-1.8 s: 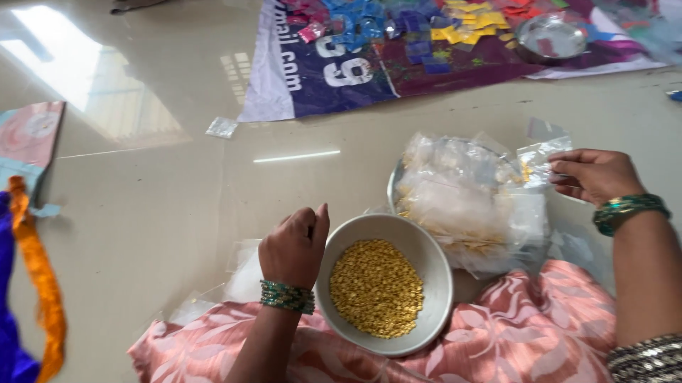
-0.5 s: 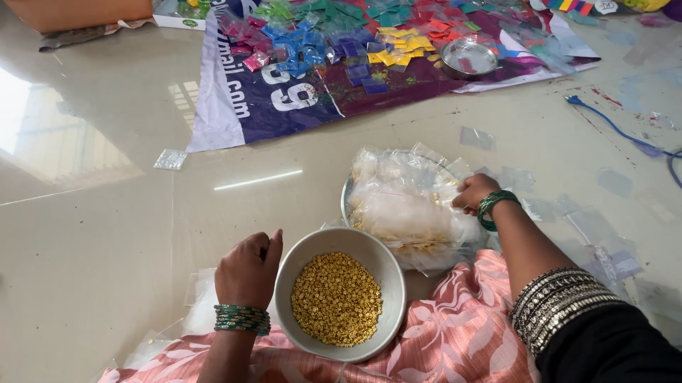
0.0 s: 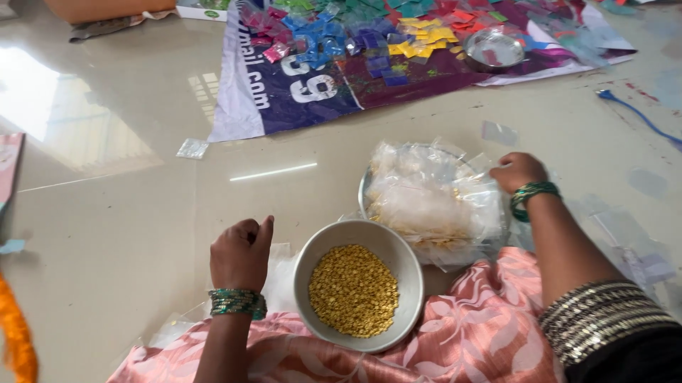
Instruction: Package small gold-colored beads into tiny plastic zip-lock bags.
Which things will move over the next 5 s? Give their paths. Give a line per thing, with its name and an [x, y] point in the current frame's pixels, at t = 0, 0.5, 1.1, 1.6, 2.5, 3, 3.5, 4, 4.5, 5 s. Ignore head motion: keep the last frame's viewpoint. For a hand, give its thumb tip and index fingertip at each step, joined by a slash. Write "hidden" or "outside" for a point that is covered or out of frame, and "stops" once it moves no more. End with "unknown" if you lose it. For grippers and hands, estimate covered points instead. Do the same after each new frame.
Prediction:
small clear zip-lock bag: hidden hidden hidden [330, 266] [345, 281] [307, 277] [331, 242] [331, 254] [332, 258] [343, 267]
left hand: [271, 217]/[262, 242] [281, 272]/[273, 264] [282, 260]/[276, 259] [338, 284]/[328, 287] [339, 295]/[335, 293] [305, 276]/[305, 276] [322, 233]/[323, 235] [318, 253]/[322, 253] [327, 260]/[317, 263] [342, 273]/[334, 266]
right hand: [490, 174]/[502, 164] [441, 156]/[446, 147] [370, 256]/[368, 243] [366, 322]/[356, 274] [374, 294]/[369, 287] [373, 279]/[371, 273] [357, 291]/[360, 275] [356, 306]/[352, 302] [362, 267]/[353, 260] [358, 257]/[350, 251]

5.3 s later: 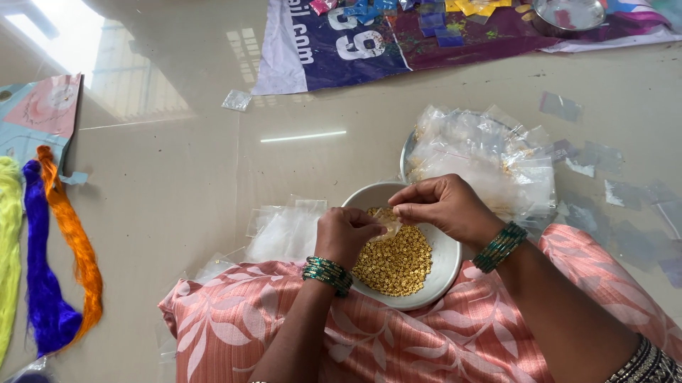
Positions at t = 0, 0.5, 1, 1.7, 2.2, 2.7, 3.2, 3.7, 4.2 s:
small clear zip-lock bag: [385, 222] [390, 221] [390, 208] [383, 196] [383, 199] [401, 203] [389, 206] [388, 213] [383, 217]
left hand: [380, 230]/[374, 224] [379, 229]/[374, 222] [378, 218]/[382, 213] [368, 205]/[372, 203] [358, 200]/[363, 198] [372, 209]/[377, 206] [356, 204]/[360, 208] [368, 215]/[369, 201] [394, 235]/[389, 216]
right hand: [401, 210]/[392, 202] [406, 204]/[395, 198] [405, 204]/[399, 203] [402, 194]/[395, 193] [406, 191]/[398, 187] [414, 173]/[407, 174] [403, 192]/[399, 190] [407, 211]/[402, 210] [395, 212]/[394, 202]

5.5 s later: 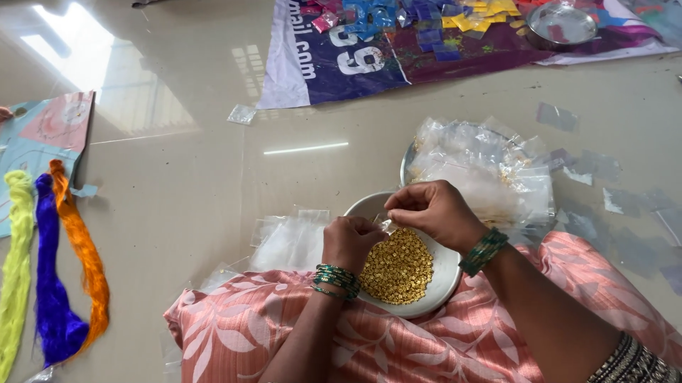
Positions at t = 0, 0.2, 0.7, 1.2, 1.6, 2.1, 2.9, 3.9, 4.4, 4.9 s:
small clear zip-lock bag: [385, 222] [384, 222] [386, 221] [370, 212] [374, 217] [384, 222] [385, 226] [394, 216] [437, 172] [526, 128]
left hand: [384, 234]/[377, 229] [384, 236]/[378, 231] [384, 234]/[376, 227] [368, 217]/[369, 219] [373, 225]/[365, 222] [378, 233]/[372, 228] [376, 221]/[383, 223] [382, 229]/[384, 226] [375, 219]/[380, 219] [368, 217]/[374, 217]
right hand: [393, 214]/[387, 209] [393, 214]/[387, 210] [414, 208]/[409, 203] [400, 279]/[413, 276] [408, 234]/[406, 231] [397, 212]/[392, 206] [398, 227]/[388, 207] [394, 202]/[391, 201] [455, 166]/[451, 163] [528, 136]/[527, 131]

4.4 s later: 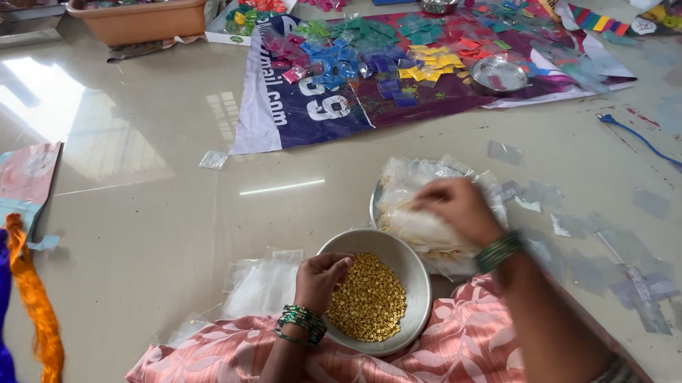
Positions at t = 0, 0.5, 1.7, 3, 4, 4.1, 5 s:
small clear zip-lock bag: [403, 211] [483, 161] [472, 188] [479, 202] stops
small clear zip-lock bag: hidden hidden hidden hidden hidden [283, 252] [339, 273]
left hand: [348, 258]/[353, 258] [341, 257]/[347, 256] [339, 255]/[341, 253] [290, 265]/[283, 259] [272, 262]/[273, 266] [268, 253]/[270, 255] [327, 274]/[321, 273]
right hand: [419, 204]/[415, 201] [486, 170]/[485, 165] [475, 182]/[482, 185] [456, 163]/[454, 159] [372, 260]/[371, 253] [372, 260]/[371, 254] [351, 256]/[342, 255]

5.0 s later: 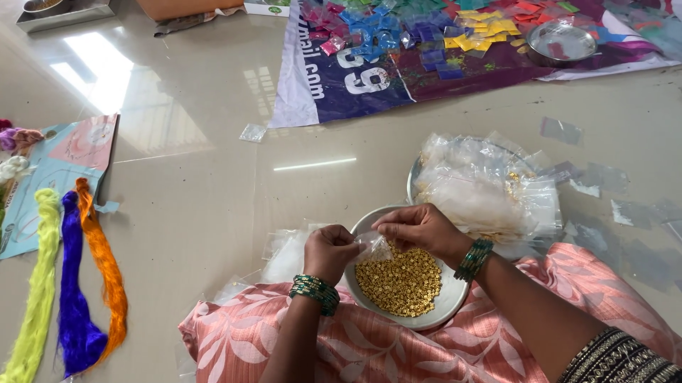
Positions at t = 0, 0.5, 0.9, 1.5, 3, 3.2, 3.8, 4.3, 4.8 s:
small clear zip-lock bag: [373, 246] [376, 222] [373, 224] [372, 228] [373, 237] [377, 234] [395, 235] [544, 137] [525, 168]
left hand: [361, 246]/[355, 245] [336, 240]/[338, 233] [363, 227]/[364, 226] [366, 236]/[359, 233] [364, 245]/[362, 240] [364, 243]/[360, 239] [371, 235]/[375, 236] [358, 230]/[363, 228] [360, 231]/[365, 231]
right hand: [386, 229]/[377, 227] [396, 215]/[383, 210] [388, 225]/[376, 207] [398, 291]/[400, 268] [390, 230]/[385, 223] [398, 230]/[393, 225] [398, 226]/[394, 224] [553, 140]/[554, 139] [528, 179]/[538, 178]

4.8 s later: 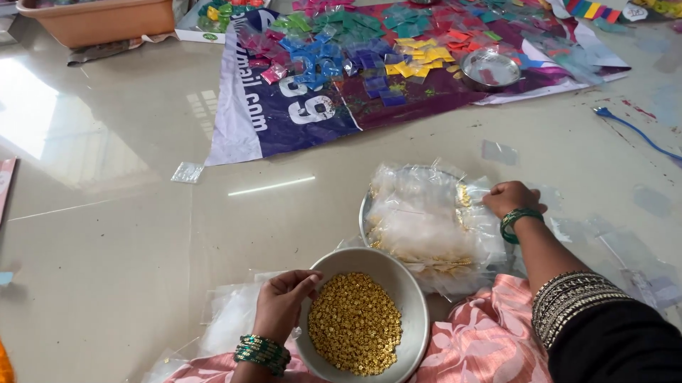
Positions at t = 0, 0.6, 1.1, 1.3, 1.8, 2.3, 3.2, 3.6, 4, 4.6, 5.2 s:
small clear zip-lock bag: [475, 194] [478, 217] stops
small clear zip-lock bag: hidden [305, 307] [320, 306] [333, 316] [350, 312] [315, 288] [331, 293] [330, 297] [330, 287] [335, 303] [337, 277]
left hand: [312, 277]/[318, 276] [308, 266]/[317, 265] [304, 289]/[312, 273] [320, 289]/[326, 276] [333, 300]/[342, 292] [313, 296]/[305, 301] [323, 303]/[316, 300] [327, 307]/[320, 301] [322, 297]/[320, 295] [327, 295]/[335, 295] [311, 285]/[318, 284]
right hand: [479, 200]/[487, 198] [446, 199]/[453, 183] [335, 343]/[331, 297] [344, 334]/[343, 322] [373, 296]/[368, 295] [361, 347]/[363, 334] [350, 288]/[344, 281] [347, 293]/[339, 279] [362, 280]/[355, 272] [350, 306]/[341, 288] [357, 270]/[352, 269]

